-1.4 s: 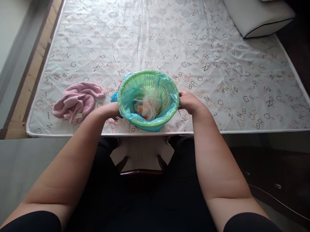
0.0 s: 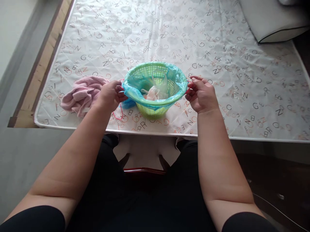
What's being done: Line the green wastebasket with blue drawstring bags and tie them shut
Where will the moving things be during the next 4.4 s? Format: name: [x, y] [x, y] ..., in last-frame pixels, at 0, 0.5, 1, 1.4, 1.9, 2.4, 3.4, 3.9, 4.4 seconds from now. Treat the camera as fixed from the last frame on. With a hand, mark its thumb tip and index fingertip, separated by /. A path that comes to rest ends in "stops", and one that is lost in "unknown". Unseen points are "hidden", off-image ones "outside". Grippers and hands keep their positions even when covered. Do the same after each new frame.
blue drawstring bag with trash: [155, 88] [157, 87] [157, 90] [156, 90] [155, 91] [155, 92] [152, 93] stops
left hand: [123, 82]/[122, 84] [131, 81]/[125, 81] [128, 83]/[122, 84] [125, 82]/[120, 81] [126, 81]/[120, 81] [129, 83]/[125, 85] [123, 80]/[118, 75] unknown
right hand: [192, 76]/[192, 77] [190, 76]/[187, 71] [175, 100]/[170, 94] [173, 101]/[176, 99] [156, 120]/[157, 116] [152, 115]/[158, 115] [168, 92]/[169, 97] [181, 86]/[182, 98] [178, 91]/[181, 93]

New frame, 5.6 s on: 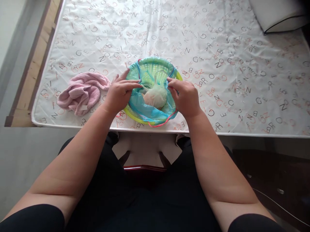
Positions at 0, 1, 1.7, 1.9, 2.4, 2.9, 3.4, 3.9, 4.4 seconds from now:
blue drawstring bag with trash: [153, 94] [155, 84] [154, 80] [159, 80] [149, 75] [155, 72] [156, 86] [147, 90] [153, 77]
left hand: [134, 88]/[140, 89] [114, 65]/[110, 67] [106, 64]/[110, 69] [137, 82]/[142, 84] [166, 98]/[164, 84] [163, 93]/[162, 99] [154, 86]/[152, 88] [105, 48]/[100, 51] [125, 28]/[128, 73]
right hand: [170, 86]/[165, 88] [204, 68]/[201, 69] [205, 66]/[200, 61] [197, 66]/[197, 61] [175, 71]/[169, 65] [166, 79]/[169, 58] [169, 85]/[163, 71] [174, 85]/[170, 82] [139, 100]/[135, 81]

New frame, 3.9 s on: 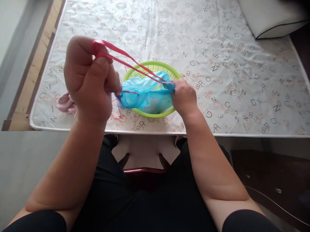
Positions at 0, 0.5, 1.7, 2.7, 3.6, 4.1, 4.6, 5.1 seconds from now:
blue drawstring bag with trash: [148, 94] [155, 84] [157, 94] [159, 94] [154, 86] [156, 97] [151, 100] [154, 94]
left hand: [110, 57]/[106, 60] [131, 42]/[131, 80] [110, 49]/[118, 45] [138, 62]/[140, 78] [106, 55]/[96, 36] [126, 69]/[106, 46] unknown
right hand: [173, 88]/[169, 85] [140, 104]/[136, 85] [156, 105]/[156, 96] [180, 67]/[173, 61] [228, 58]/[222, 47] [197, 61]/[194, 45] [133, 98]/[136, 79] [145, 103]/[153, 106]

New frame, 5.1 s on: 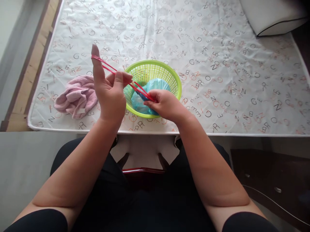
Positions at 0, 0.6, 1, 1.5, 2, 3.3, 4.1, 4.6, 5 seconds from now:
blue drawstring bag with trash: [151, 94] [153, 92] [152, 92] [153, 99] [156, 96] [150, 90] [158, 96] [148, 90] [156, 96]
left hand: [124, 72]/[98, 48] [123, 70]/[116, 64] [122, 67]/[121, 75] [151, 85]/[137, 86] [160, 101]/[151, 98] [166, 105]/[164, 106] [153, 86]/[159, 85] [160, 110]/[160, 111] [165, 95]/[156, 102]
right hand: [142, 103]/[151, 106] [202, 56]/[184, 77] [199, 63]/[183, 81] [159, 76]/[156, 88] [173, 67]/[162, 81] [174, 68]/[167, 92] [208, 59]/[173, 82] [147, 90]/[139, 83] [154, 89]/[160, 99]

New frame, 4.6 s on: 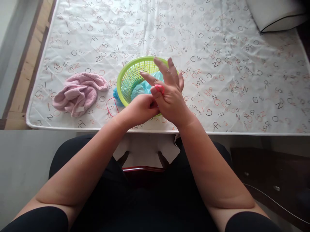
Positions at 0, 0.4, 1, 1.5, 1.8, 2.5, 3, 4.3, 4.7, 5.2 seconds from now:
blue drawstring bag with trash: [147, 87] [156, 93] [158, 95] [157, 96] [152, 97] [155, 91] [154, 98] [161, 103] [159, 104] [159, 93]
left hand: [160, 109]/[160, 109] [165, 92]/[156, 100] [161, 90]/[155, 91] [154, 81]/[151, 87] [150, 74]/[150, 80] [145, 75]/[145, 83] [158, 81]/[152, 87] [169, 104]/[164, 100] [167, 102]/[160, 100] [159, 94]/[153, 95]
right hand: [147, 87]/[138, 80] [154, 86]/[160, 96] [160, 90]/[167, 93] [172, 64]/[172, 70] [158, 79]/[157, 79] [145, 102]/[151, 106] [154, 91]/[158, 86] [160, 82]/[158, 92] [160, 84]/[155, 93] [181, 66]/[183, 78]

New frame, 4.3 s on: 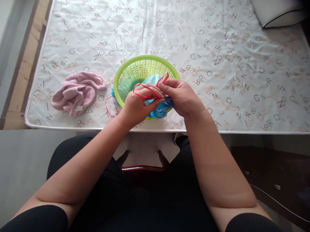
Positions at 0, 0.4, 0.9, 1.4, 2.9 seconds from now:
blue drawstring bag with trash: [159, 102] [157, 103] [157, 92] [154, 90] [151, 92]
left hand: [168, 103]/[162, 99] [165, 101]/[158, 99] [157, 92]/[151, 93] [148, 85]/[139, 85] [149, 79]/[143, 81]
right hand: [157, 80]/[156, 90] [157, 82]/[153, 91] [180, 63]/[182, 76] [222, 51]/[206, 66] [160, 87]/[163, 72]

